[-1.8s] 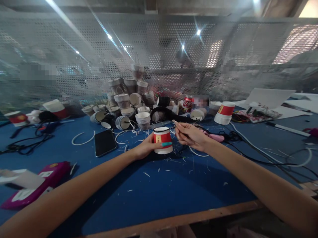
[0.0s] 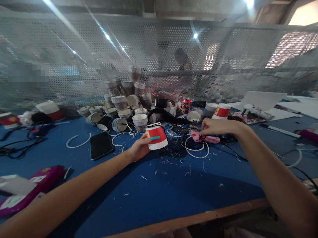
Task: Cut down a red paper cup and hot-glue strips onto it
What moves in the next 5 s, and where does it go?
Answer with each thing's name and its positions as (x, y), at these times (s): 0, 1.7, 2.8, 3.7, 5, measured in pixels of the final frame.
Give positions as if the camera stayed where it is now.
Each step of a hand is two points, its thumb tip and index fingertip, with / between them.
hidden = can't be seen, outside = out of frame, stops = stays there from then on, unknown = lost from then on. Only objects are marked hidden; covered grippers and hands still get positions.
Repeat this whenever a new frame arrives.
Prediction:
pink hot glue gun: (204, 138) (204, 138) hidden (195, 122) (184, 147)
thin black strip: (154, 126) (155, 127) (156, 128) (156, 132) (157, 134)
white paper rim ring: (195, 143) (195, 143) (195, 143) (181, 128) (184, 158)
left hand: (153, 141)/(158, 131) (152, 140)/(160, 129) (153, 141)/(161, 132) (158, 143)/(161, 134) (162, 150)/(163, 134)
right hand: (198, 132)/(203, 127) (200, 144)/(202, 135) unknown

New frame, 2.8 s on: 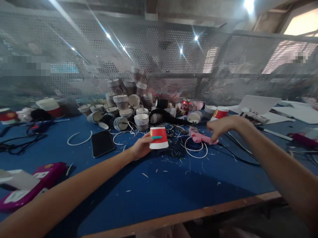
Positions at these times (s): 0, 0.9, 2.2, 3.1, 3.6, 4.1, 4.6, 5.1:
pink hot glue gun: hidden (195, 123) (186, 145) stops
thin black strip: (158, 128) (157, 131) (158, 134) (158, 132) (159, 133) stops
white paper rim ring: (194, 144) (181, 128) (184, 156) stops
left hand: (154, 140)/(162, 132) (159, 142)/(162, 133) (163, 149)/(163, 133) (165, 146)/(160, 132) (165, 147)/(161, 133) (166, 146)/(161, 133) (166, 147)/(162, 133) (168, 147)/(163, 134)

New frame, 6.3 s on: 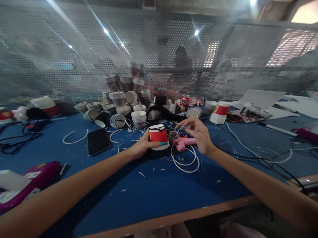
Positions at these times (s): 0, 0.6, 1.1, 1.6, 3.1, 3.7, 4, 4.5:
pink hot glue gun: (184, 142) (183, 141) (189, 117) (184, 131) stops
white paper rim ring: (183, 154) (183, 154) (182, 133) (175, 142) stops
right hand: (188, 130)/(185, 128) (191, 148)/(189, 138) (188, 125)/(187, 124) (182, 141)/(178, 141) (181, 137)/(179, 139) (180, 140)/(175, 140) stops

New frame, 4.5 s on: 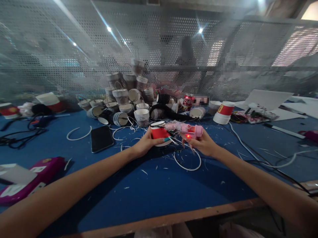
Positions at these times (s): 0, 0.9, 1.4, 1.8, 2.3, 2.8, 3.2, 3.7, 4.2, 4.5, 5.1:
pink hot glue gun: (187, 129) (186, 130) (186, 130) (189, 126) (187, 129) (187, 128) (187, 128) (188, 127) (196, 121) (201, 131) (213, 135)
white paper rim ring: (177, 141) (177, 144) (178, 144) (183, 152) stops
right hand: (183, 139)/(179, 138) (183, 140)/(179, 140) (183, 139)/(180, 139) (186, 135)/(183, 135) (183, 138)/(178, 136) (184, 137)/(180, 137) (184, 138)/(180, 137) (185, 137)/(182, 138) (196, 127)/(199, 126) (209, 134)/(208, 128) (183, 147)/(169, 138)

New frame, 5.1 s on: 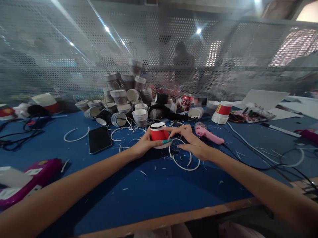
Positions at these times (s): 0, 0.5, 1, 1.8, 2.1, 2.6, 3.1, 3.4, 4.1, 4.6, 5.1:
pink hot glue gun: (208, 135) (208, 135) (208, 135) (208, 135) (208, 135) (199, 131) (195, 130) (192, 129) stops
right hand: (182, 147)/(168, 138) (188, 137)/(185, 130) (184, 146)/(177, 138) (190, 139)/(185, 132) (188, 137)/(183, 130) (199, 139)/(205, 129) unknown

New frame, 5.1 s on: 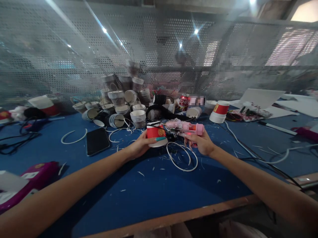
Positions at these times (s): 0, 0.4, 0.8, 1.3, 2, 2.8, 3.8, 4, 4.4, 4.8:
pink hot glue gun: (187, 128) (185, 129) (186, 130) (187, 128) (188, 127) (188, 128) (194, 129) (206, 136) stops
right hand: (183, 135)/(184, 138) (182, 138)/(180, 138) (181, 138)/(180, 138) (183, 137)/(182, 135) (185, 135)/(184, 135) (184, 137)/(185, 137) (198, 133)/(202, 126) (192, 131)/(191, 119) (179, 149)/(170, 142) (184, 137)/(181, 130)

